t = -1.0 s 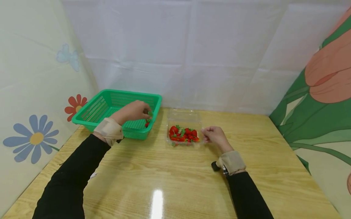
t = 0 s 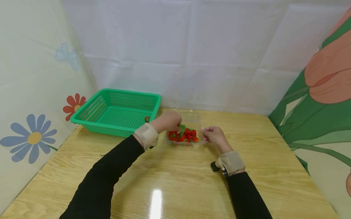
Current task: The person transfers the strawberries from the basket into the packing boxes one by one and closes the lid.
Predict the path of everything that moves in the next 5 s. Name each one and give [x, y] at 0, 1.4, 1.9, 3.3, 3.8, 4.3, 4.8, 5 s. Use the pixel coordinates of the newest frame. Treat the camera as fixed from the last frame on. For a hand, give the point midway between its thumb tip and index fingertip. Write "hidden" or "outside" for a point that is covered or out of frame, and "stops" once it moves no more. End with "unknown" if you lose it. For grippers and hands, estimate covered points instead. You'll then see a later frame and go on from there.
left hand: [184, 130] [186, 133] [183, 125] [156, 123] [155, 125] [151, 126] stops

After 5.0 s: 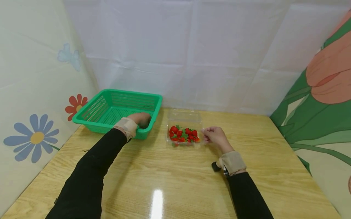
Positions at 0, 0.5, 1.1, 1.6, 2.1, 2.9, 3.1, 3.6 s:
red strawberry with green leaves: hidden hidden [163, 111] [184, 123] hidden hidden hidden hidden
left hand: [151, 125] [156, 123] [171, 111] [192, 125] [196, 136] stops

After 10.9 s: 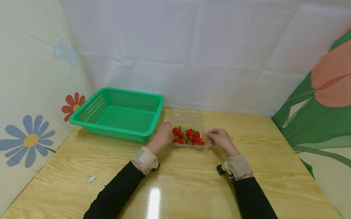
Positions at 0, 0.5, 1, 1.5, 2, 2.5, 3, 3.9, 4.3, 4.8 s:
right hand: [213, 134] [214, 134] [216, 125] [211, 122] [214, 123] [214, 122] [217, 122] [222, 128] [222, 131] [220, 137]

